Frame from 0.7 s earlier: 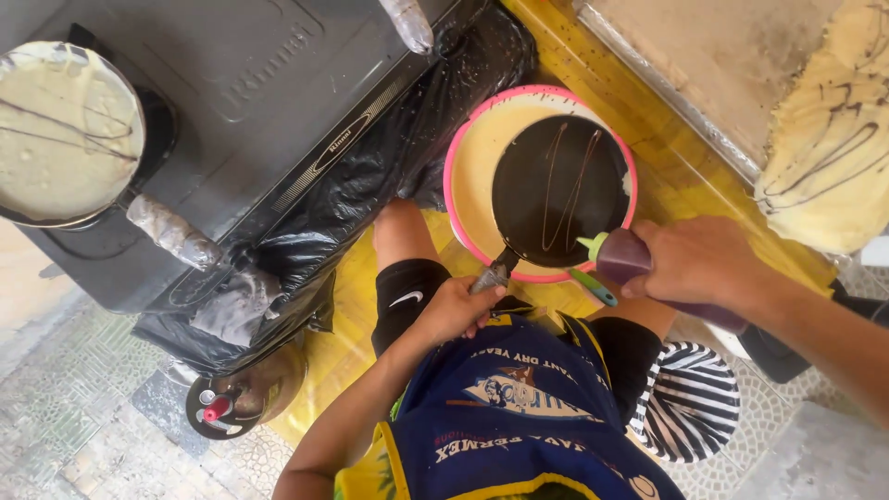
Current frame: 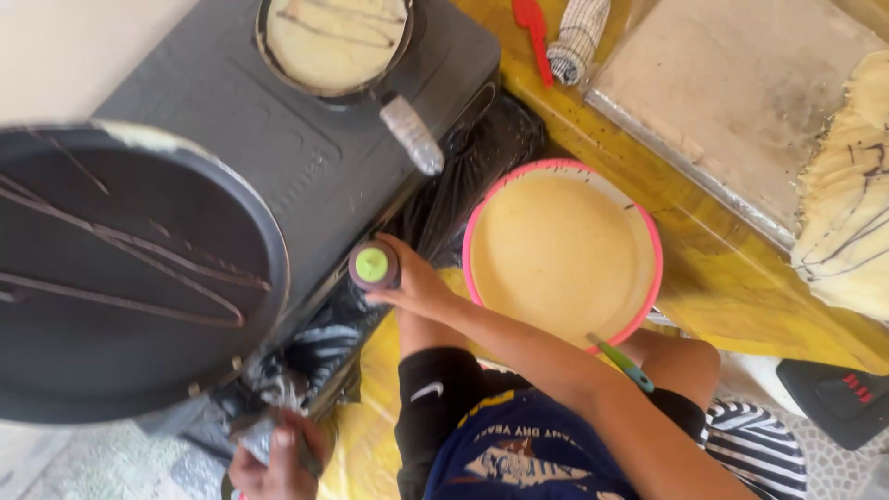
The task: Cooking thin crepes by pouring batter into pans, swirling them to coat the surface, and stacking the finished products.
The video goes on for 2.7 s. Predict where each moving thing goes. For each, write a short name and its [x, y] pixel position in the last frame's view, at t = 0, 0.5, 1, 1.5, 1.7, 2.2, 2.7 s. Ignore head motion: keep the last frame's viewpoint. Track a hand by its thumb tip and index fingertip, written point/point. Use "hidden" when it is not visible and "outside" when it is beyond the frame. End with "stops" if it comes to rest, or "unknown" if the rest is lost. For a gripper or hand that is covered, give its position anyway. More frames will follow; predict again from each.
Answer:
black frying pan with chocolate drizzle: [104, 271] [420, 260] [644, 253] [824, 471] [867, 479] [496, 276] [479, 268]
red spatula: [535, 31] [520, 26] [785, 308] outside outside [579, 197] [532, 63]
right hand: [376, 297]/[383, 236] [521, 71]/[519, 43] [746, 330]/[750, 313] outside outside [593, 229]/[587, 198] [582, 247]/[583, 216]

